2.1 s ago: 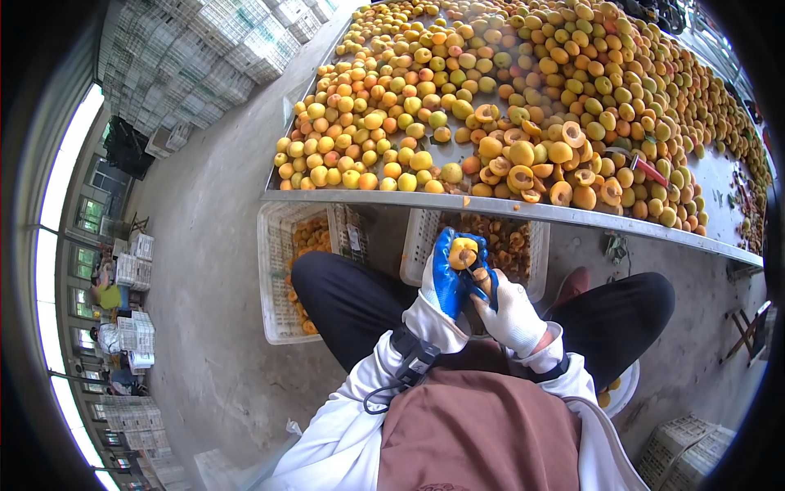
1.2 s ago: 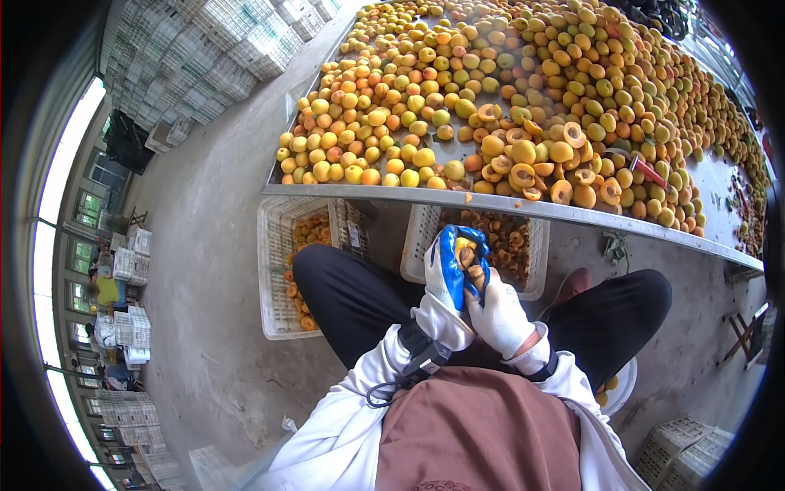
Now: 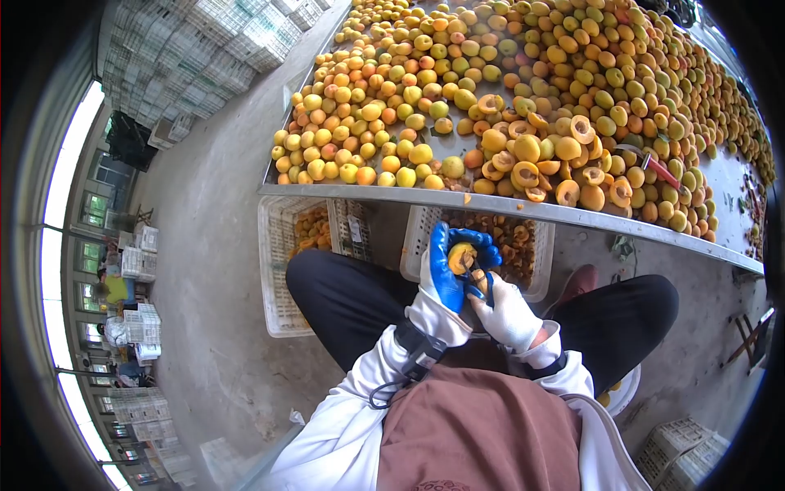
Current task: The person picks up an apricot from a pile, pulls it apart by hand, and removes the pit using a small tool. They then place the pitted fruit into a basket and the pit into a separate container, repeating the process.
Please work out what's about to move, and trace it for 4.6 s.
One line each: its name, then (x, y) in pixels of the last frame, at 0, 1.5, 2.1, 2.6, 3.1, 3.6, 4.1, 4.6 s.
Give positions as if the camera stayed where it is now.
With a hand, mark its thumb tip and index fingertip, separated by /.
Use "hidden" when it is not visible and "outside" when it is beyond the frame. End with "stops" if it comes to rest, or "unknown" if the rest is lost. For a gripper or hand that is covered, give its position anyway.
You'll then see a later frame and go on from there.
wooden-handled pitting tool: (477, 277) (472, 286) (489, 288) (505, 266) (511, 258) (513, 261) (503, 268) (506, 266)
yellow apricot half: (461, 258) (465, 261) (480, 255) (365, 221) (486, 248) (352, 220) hidden hidden
yellow-green apricot half: (453, 167) (453, 167) (453, 167) (453, 167) (453, 167) (453, 167) (453, 167) (429, 149)
left hand: (438, 227)/(471, 240) (449, 222)/(472, 245) (477, 216)/(497, 238) (339, 195)/(369, 200) (465, 219)/(498, 235) (336, 194)/(358, 202) (448, 173)/(444, 142) (404, 141)/(433, 130)
right hand: (472, 296)/(475, 286) (466, 305)/(465, 300) (491, 305)/(476, 284) (495, 285)/(500, 280) (488, 274)/(494, 256) (500, 276)/(517, 268) (494, 284)/(508, 272) (495, 285)/(504, 271)

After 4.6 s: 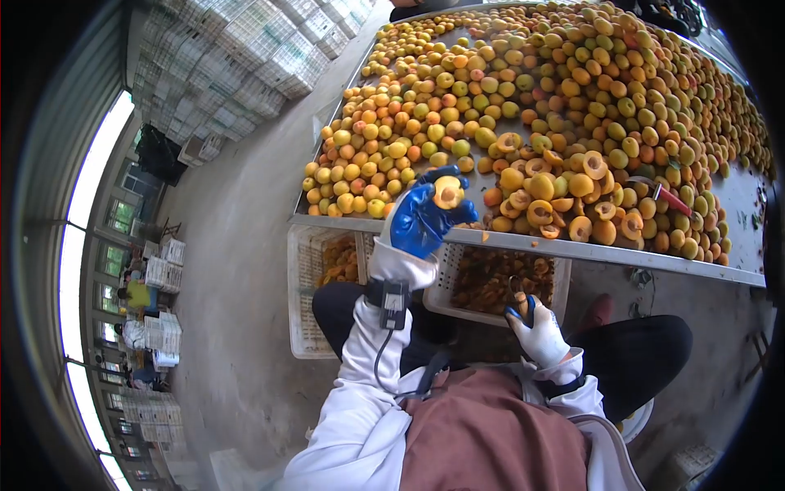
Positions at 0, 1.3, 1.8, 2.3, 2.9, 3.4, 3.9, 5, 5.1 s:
wooden-handled pitting tool: (520, 300) (490, 301) (486, 307) (488, 319) (517, 300) (511, 303) (511, 305) (486, 295) (487, 298)
yellow-green apricot half: (448, 193) (483, 272) (473, 284) (482, 296) hidden hidden hidden hidden hidden
small orange apricot half: (485, 164) (485, 164) (485, 164) (485, 164) (485, 164) (485, 164) (485, 160) (476, 278) (477, 281)
left hand: (424, 187)/(452, 174) (469, 250)/(490, 268) (457, 241)/(487, 277) (473, 256)/(499, 292) (388, 237)/(383, 228) (464, 189)/(458, 166) (491, 163)/(492, 157) (480, 273)/(489, 269) (480, 273)/(489, 275)
right hand: (509, 317)/(518, 304) (481, 318)/(485, 313) (478, 329)/(475, 330) (479, 342)/(471, 343) (507, 311)/(514, 314) (502, 315)/(514, 311) (504, 317)/(515, 310) (475, 316)/(481, 305) (481, 319)/(489, 307)

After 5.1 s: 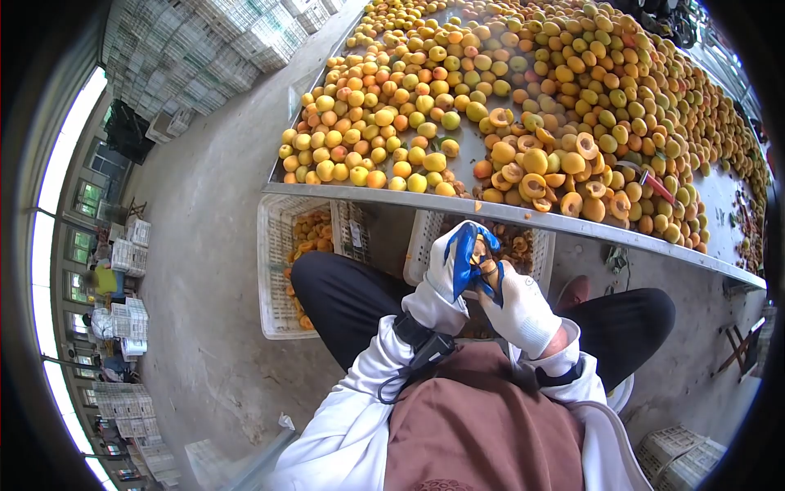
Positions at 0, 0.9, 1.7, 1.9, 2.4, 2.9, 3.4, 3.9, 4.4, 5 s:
wooden-handled pitting tool: (487, 266) (481, 282) (488, 282) (486, 281) (488, 297) (516, 278) (502, 273) (516, 273) (518, 272) (494, 256)
small orange apricot half: (478, 248) (474, 241) (480, 258) (479, 261) (486, 267) hidden hidden hidden hidden hidden
reddish apricot half: (483, 169) (483, 169) (483, 169) (483, 169) (483, 169) (483, 169) (483, 169) (483, 169) (479, 164) (469, 220)
left hand: (484, 238)/(490, 242) (458, 219)/(485, 240) (466, 229)/(490, 255) (464, 229)/(491, 255) (478, 232)/(497, 271) (472, 208)/(479, 204) (415, 189)/(404, 166) (474, 168)/(469, 155) (480, 165)/(473, 157) (457, 199)/(479, 203)
right hand: (481, 289)/(488, 277) (468, 305)/(465, 299) (475, 303)/(480, 289) (477, 301)/(486, 286) (483, 313)/(473, 317) (519, 287)/(511, 298) (495, 287)/(500, 293) (508, 286)/(510, 289) (509, 285)/(511, 290) (480, 275)/(477, 266)

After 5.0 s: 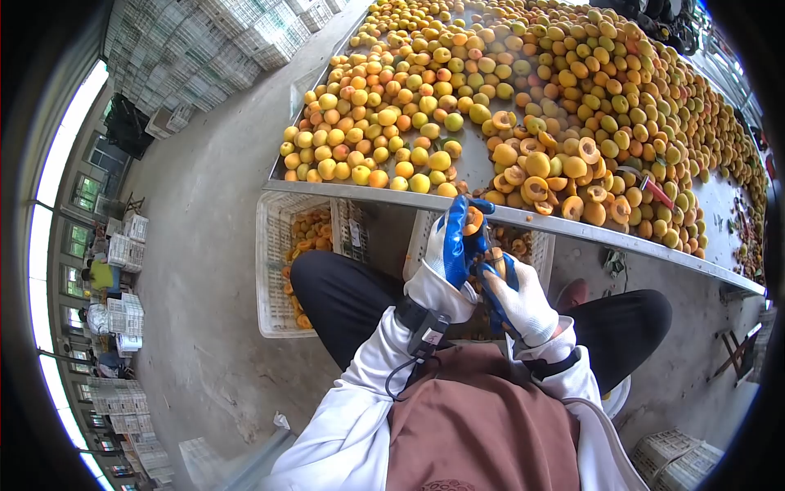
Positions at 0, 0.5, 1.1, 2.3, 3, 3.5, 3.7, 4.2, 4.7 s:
wooden-handled pitting tool: (497, 258) (487, 262) (488, 269) (494, 287) (506, 274) (505, 277) (510, 277) (492, 254) (485, 264)
reddish apricot half: (472, 221) (473, 235) (474, 247) (487, 263) hidden hidden hidden hidden hidden
golden apricot half: (505, 155) (505, 155) (505, 155) (505, 155) (505, 155) (505, 155) (498, 150) (471, 220) (479, 238)
left hand: (461, 200)/(482, 204) (460, 214)/(484, 214) (454, 213)/(486, 231) (481, 226)/(493, 252) (337, 220)/(331, 196) (496, 161)/(515, 146) (506, 162)/(509, 142) (454, 197)/(483, 196) (460, 218)/(483, 223)
right hand: (483, 276)/(479, 267) (476, 282)/(478, 266) (476, 284)/(471, 276) (486, 304)/(473, 277) (498, 285)/(502, 289) (500, 289)/(505, 290) (502, 289)/(506, 289) (480, 275)/(481, 266) (473, 282)/(477, 268)

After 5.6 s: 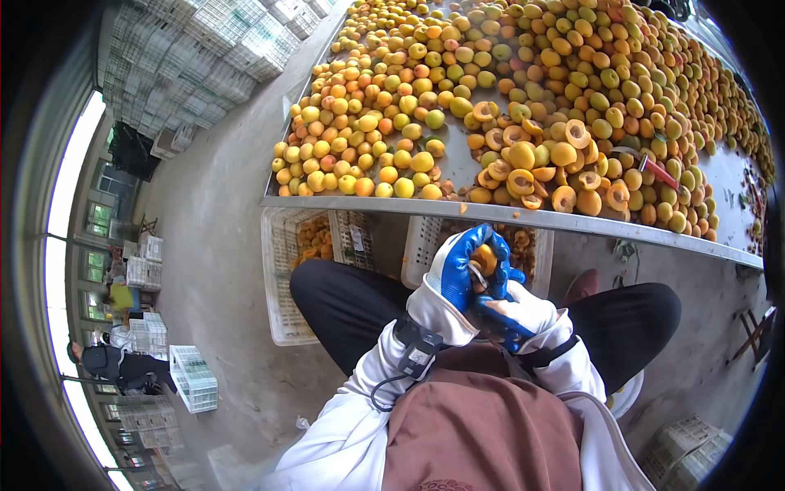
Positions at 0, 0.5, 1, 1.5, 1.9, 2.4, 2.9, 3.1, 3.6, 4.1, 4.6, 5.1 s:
wooden-handled pitting tool: (481, 285) (499, 270) (488, 278) (499, 270) (489, 253) (467, 266) (471, 265) (473, 263) (465, 273) (471, 292) (502, 275) (497, 271)
orange apricot half: (498, 171) (498, 171) (498, 171) (464, 165) (456, 225) (445, 239) (455, 237) (453, 240) (445, 249) (460, 264) hidden hidden
left hand: (478, 231)/(495, 249) (368, 193)/(376, 184) (483, 188)/(467, 161) (470, 180)/(467, 155) (450, 217)/(467, 200) (430, 217)/(459, 218) (447, 220)/(465, 230) (444, 222)/(468, 217) (431, 232)/(467, 234) (462, 239)/(474, 256) (391, 199)/(409, 209) (479, 191)/(469, 159)
right hand: (484, 302)/(468, 297) (488, 287)/(492, 291) (481, 288)/(494, 287) (489, 287)/(497, 279) (476, 274)/(479, 264) (457, 285)/(467, 267) (463, 285)/(474, 270) (457, 281)/(456, 282) (451, 291)/(451, 288) (467, 307)/(457, 291) (489, 292)/(496, 290) (489, 285)/(501, 280)

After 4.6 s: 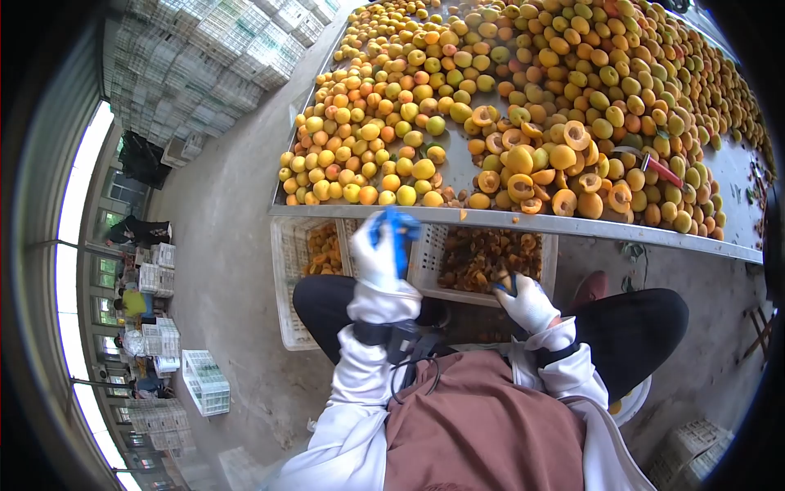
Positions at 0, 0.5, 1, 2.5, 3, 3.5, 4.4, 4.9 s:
wooden-handled pitting tool: (504, 280) (499, 276) (513, 272) (466, 277) (467, 288) (489, 291) (495, 281) (507, 282)
orange apricot half: (488, 182) (488, 182) (465, 173) (444, 258) (450, 270) (473, 270) hidden hidden
small orange apricot half: (478, 201) (478, 201) (478, 201) (478, 201) (478, 201) (478, 201) (478, 201) (463, 211)
left hand: (389, 209)/(407, 218) (477, 197)/(467, 166) (470, 170)/(479, 164) (424, 232)/(454, 240) (436, 237)/(459, 254) (461, 229)/(487, 260) (362, 217)/(345, 204) (482, 197)/(470, 184)
right hand: (491, 297)/(498, 295) (490, 291)/(503, 285) (500, 287)/(509, 277) (452, 297)/(455, 282) (460, 308)/(459, 301) (483, 304)/(470, 287) (489, 293)/(502, 291) (499, 294)/(512, 290)

